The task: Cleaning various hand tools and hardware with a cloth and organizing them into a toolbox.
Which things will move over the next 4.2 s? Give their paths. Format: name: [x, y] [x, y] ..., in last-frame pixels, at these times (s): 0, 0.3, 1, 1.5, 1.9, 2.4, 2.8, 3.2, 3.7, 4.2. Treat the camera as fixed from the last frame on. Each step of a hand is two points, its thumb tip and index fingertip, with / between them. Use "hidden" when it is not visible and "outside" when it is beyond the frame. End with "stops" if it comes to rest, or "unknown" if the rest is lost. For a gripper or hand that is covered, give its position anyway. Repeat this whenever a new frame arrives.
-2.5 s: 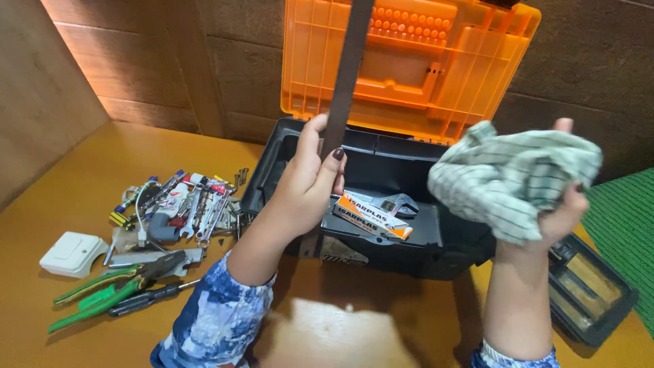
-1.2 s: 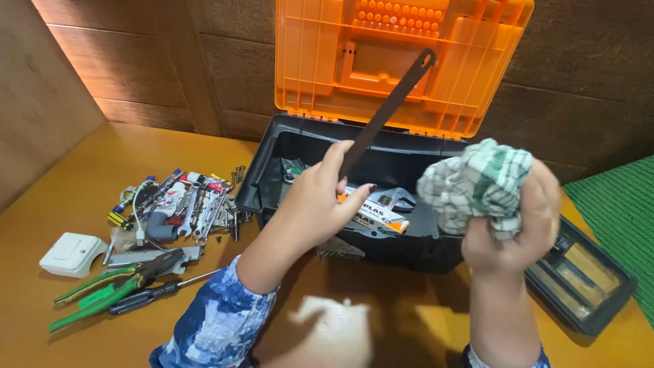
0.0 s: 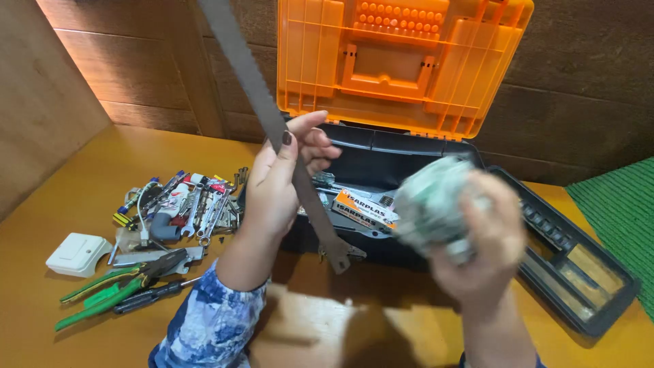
dark hacksaw blade: [281, 141] [292, 148] [211, 132] [248, 138] [333, 163] [312, 151] [297, 129] [331, 139] [389, 172] [411, 205]
green and white checkered cloth: [437, 206] [362, 234] [406, 218] [399, 232] [412, 240] [477, 215] [494, 206] [487, 204] [462, 209] [491, 201]
left hand: [290, 133]/[319, 116] [307, 154]/[337, 133] [216, 123]/[236, 93] [260, 128]/[278, 97] [341, 162]/[370, 144] [322, 150]/[347, 145] [297, 134]/[312, 128] [330, 165]/[333, 116] [363, 213]/[388, 156] [374, 239]/[417, 187]
right hand: [429, 221]/[455, 196] [372, 266]/[347, 228] [402, 238]/[416, 206] [403, 263]/[397, 214] [421, 270]/[413, 216] [465, 221]/[508, 194] [497, 215]/[533, 183] [488, 207]/[524, 179] [464, 223]/[483, 190] [493, 206]/[522, 172]

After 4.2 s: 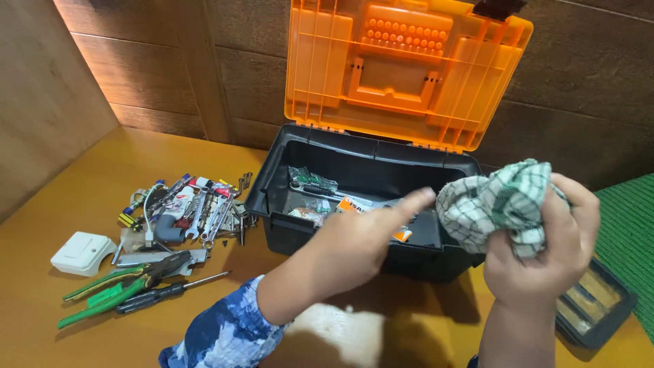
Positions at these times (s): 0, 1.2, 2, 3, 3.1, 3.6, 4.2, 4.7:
dark hacksaw blade: [419, 210] [348, 164] [271, 139] [358, 179] [350, 166] [360, 174] [400, 227] [400, 221]
green and white checkered cloth: [496, 208] [373, 240] [375, 256] [384, 273] [401, 270] [409, 256] [476, 239] [481, 223]
left hand: [381, 242]/[425, 192] [354, 174]/[367, 142] [278, 140]/[284, 111] [360, 183]/[384, 167] [354, 174]/[375, 156] [365, 181]/[387, 161] [382, 243]/[405, 232] [384, 235]/[397, 226]
right hand: [498, 213]/[527, 181] [370, 259]/[360, 225] [386, 282]/[366, 234] [399, 301]/[372, 250] [413, 294]/[393, 244] [416, 285]/[409, 231] [473, 251]/[501, 216] [485, 231]/[510, 194]

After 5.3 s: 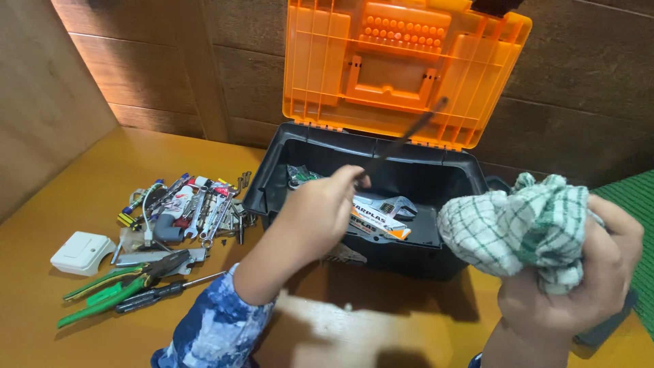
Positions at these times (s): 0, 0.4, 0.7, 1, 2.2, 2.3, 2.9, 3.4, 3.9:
dark hacksaw blade: [363, 174] [411, 229] [316, 157] [361, 183] [311, 177] [308, 184] [244, 193] [369, 228] [361, 222]
green and white checkered cloth: [516, 230] [503, 230] [486, 237] [385, 241] [352, 266] [362, 261] [540, 189] [480, 179] [478, 178]
left hand: [348, 192]/[363, 180] [395, 251]/[414, 231] [313, 145]/[336, 142] [361, 185]/[381, 183] [307, 157]/[339, 154] [301, 158]/[338, 153] [278, 189]/[299, 162] [377, 233]/[377, 230] [374, 231]/[368, 230]
right hand: [497, 225]/[559, 207] [505, 228]/[538, 210] [473, 236]/[519, 227] [381, 262]/[370, 224] [363, 289]/[340, 251] [377, 283]/[352, 242] [536, 186]/[567, 162] [496, 173]/[513, 147] [494, 174]/[510, 147]

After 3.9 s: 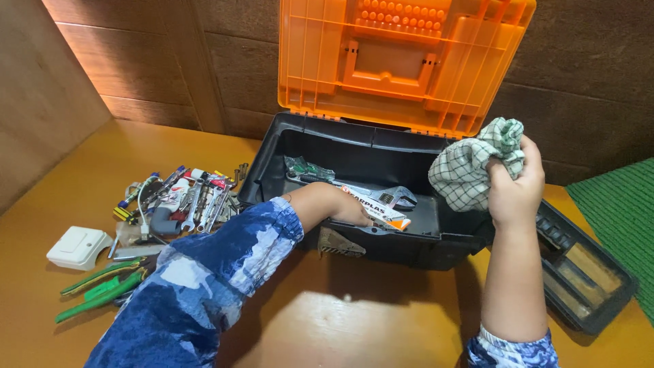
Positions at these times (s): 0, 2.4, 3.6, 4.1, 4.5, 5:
green and white checkered cloth: [475, 166] [461, 168] stops
right hand: [491, 161]/[507, 134] [474, 166]/[488, 139] stops

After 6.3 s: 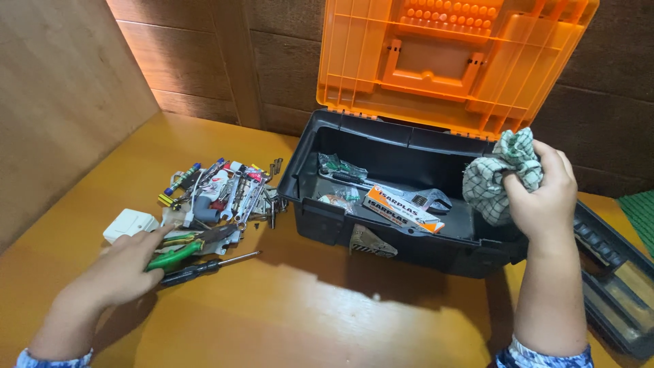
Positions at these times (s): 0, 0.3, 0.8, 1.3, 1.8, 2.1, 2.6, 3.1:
green and white checkered cloth: [501, 176] [500, 176] [499, 176] [388, 212] [379, 218] [399, 211] [512, 225] [488, 218]
green and yellow handled pliers: [189, 246] [184, 217] [216, 74] [345, 49] [351, 76] [362, 89] [435, 212] [422, 195]
left hand: [150, 273]/[167, 225] [145, 256]/[158, 202] [216, 162]/[207, 87] [265, 117]/[298, 64] [305, 128]/[332, 87] [327, 144]/[357, 105] [388, 244]/[408, 201] [376, 230]/[397, 182]
right hand: [514, 174]/[526, 143] [512, 174]/[526, 143] [512, 175]/[524, 143] [394, 226]/[389, 190] [389, 231]/[380, 193] [415, 224]/[403, 187] [455, 231]/[495, 207] [467, 227]/[519, 239]

